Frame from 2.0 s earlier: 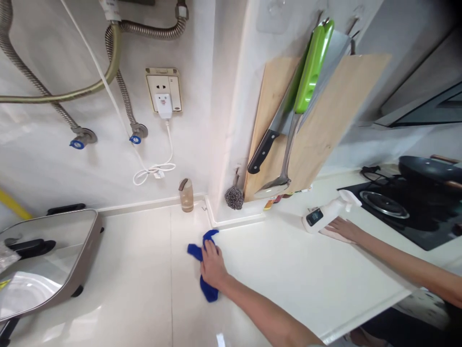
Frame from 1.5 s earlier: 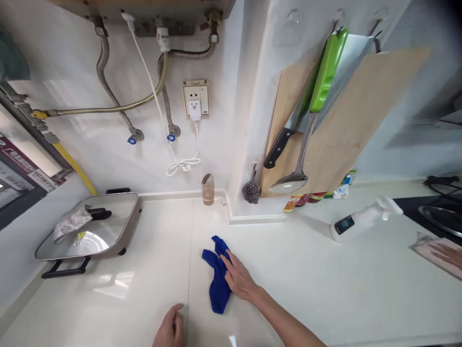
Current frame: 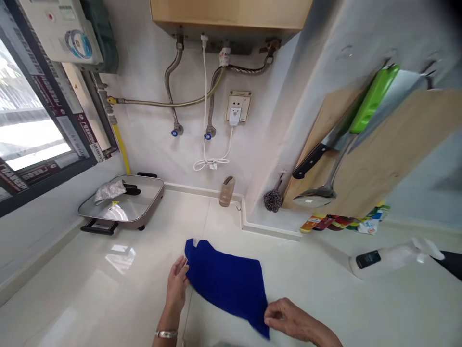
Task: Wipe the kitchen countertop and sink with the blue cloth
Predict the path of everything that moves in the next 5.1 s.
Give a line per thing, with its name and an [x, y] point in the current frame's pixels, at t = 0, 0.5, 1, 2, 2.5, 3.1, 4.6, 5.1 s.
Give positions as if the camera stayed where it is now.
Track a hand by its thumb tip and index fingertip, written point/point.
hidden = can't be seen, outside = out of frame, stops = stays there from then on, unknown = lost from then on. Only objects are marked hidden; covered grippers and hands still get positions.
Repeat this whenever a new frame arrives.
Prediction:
blue cloth: [228, 284] [224, 287] [223, 283] [216, 254] [224, 229] [222, 257] [213, 230] [211, 213]
left hand: [189, 263]/[184, 258] [191, 287]/[189, 287] [193, 273]/[192, 277] [194, 215]/[192, 215] [192, 227]/[190, 223] [193, 251]/[194, 247] [224, 229]/[214, 218] [219, 214]/[217, 203]
right hand: [266, 314]/[264, 320] [212, 262]/[209, 247] [215, 260]/[217, 266] [253, 230]/[251, 222] [257, 247]/[252, 243] [250, 251]/[246, 249] unknown

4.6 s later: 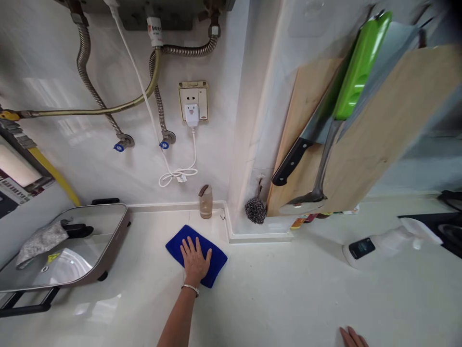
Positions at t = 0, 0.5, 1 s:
blue cloth: [196, 255] [192, 233] [190, 235]
left hand: [208, 251]/[195, 239] [200, 231]/[197, 218] [198, 235]/[195, 223]

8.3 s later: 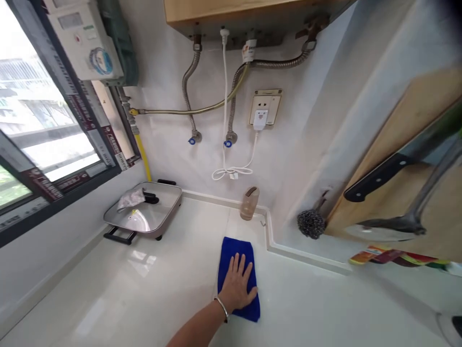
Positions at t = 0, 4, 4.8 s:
blue cloth: [238, 278] hidden outside

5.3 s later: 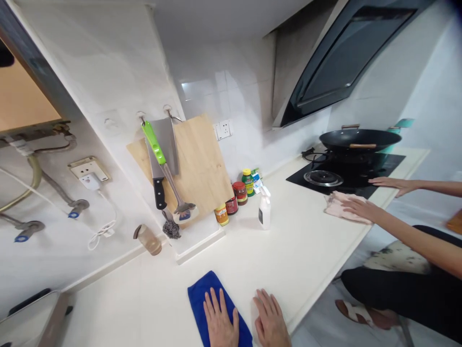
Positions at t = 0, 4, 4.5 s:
blue cloth: [217, 312] [296, 264] [266, 263]
right hand: [263, 318]/[252, 298] [292, 267]/[284, 252] [259, 267]/[259, 252]

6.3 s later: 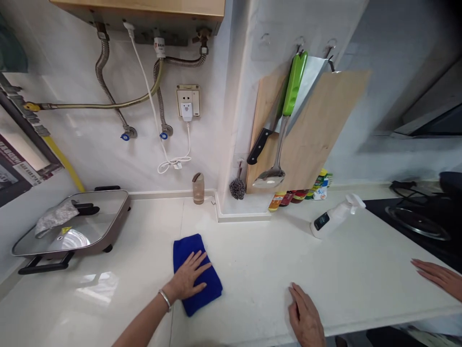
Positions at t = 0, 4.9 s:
blue cloth: [196, 274] [181, 233]
left hand: [205, 286]/[213, 265] [193, 236]/[187, 222]

